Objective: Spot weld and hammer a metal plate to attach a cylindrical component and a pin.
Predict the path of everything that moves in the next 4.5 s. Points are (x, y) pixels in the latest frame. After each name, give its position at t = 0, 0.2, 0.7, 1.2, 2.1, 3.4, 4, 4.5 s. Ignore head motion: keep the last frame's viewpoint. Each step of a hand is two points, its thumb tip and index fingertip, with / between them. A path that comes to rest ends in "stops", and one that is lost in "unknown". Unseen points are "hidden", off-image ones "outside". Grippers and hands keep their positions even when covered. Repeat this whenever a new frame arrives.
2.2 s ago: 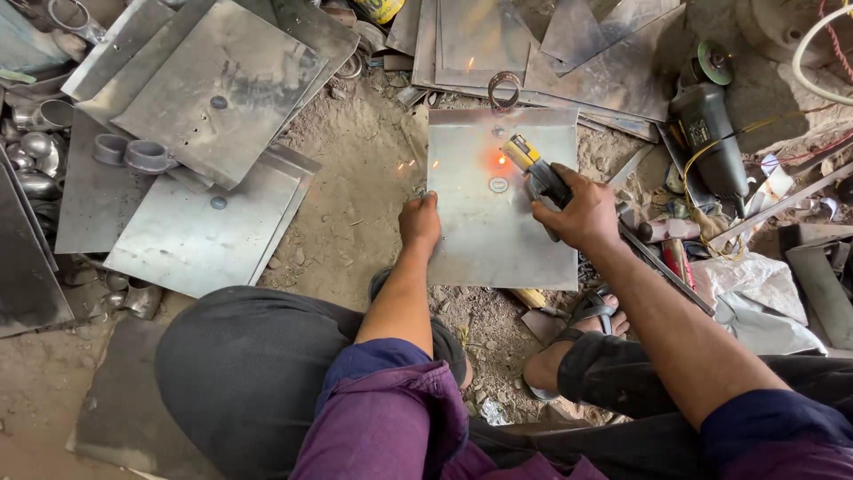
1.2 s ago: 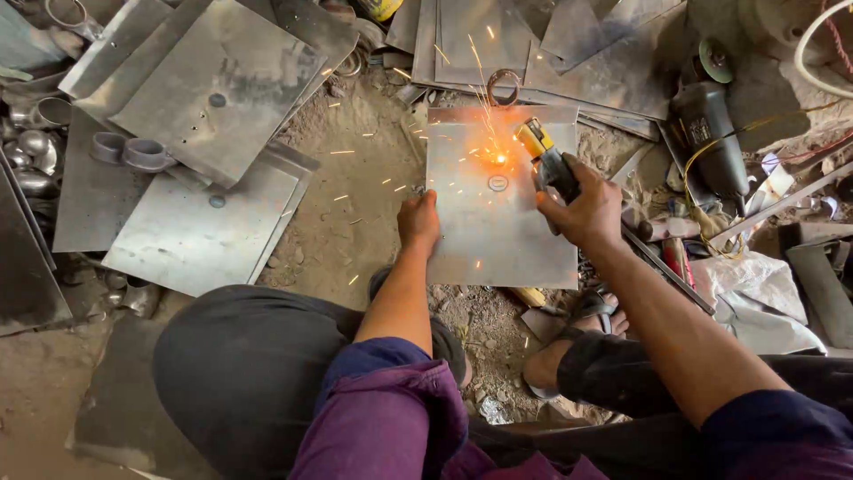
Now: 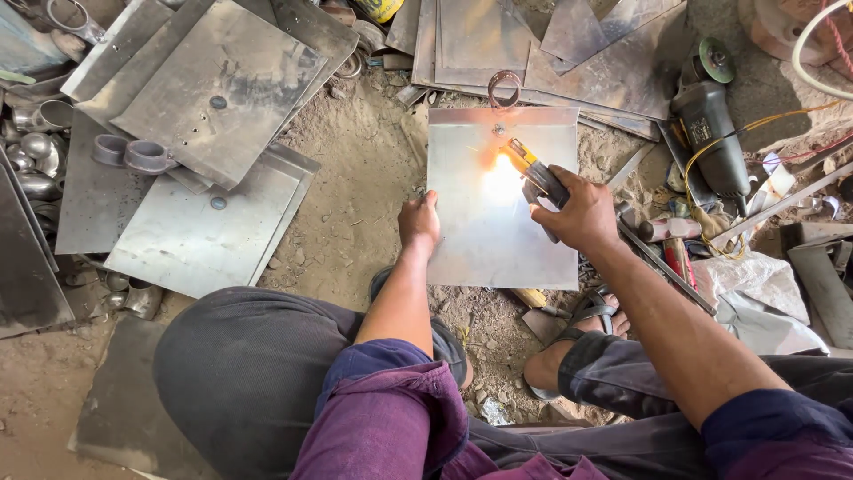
yellow and black welding electrode holder: (538, 173) (541, 170) (539, 170) (539, 172) (538, 170) (539, 169) (536, 171) (564, 158)
right hand: (533, 210)/(551, 169) (537, 209)/(555, 163) (533, 206)/(555, 167) (535, 210)/(548, 170) (534, 206)/(553, 168) (533, 205)/(553, 168) (532, 207)/(551, 167) (553, 190)/(579, 153)

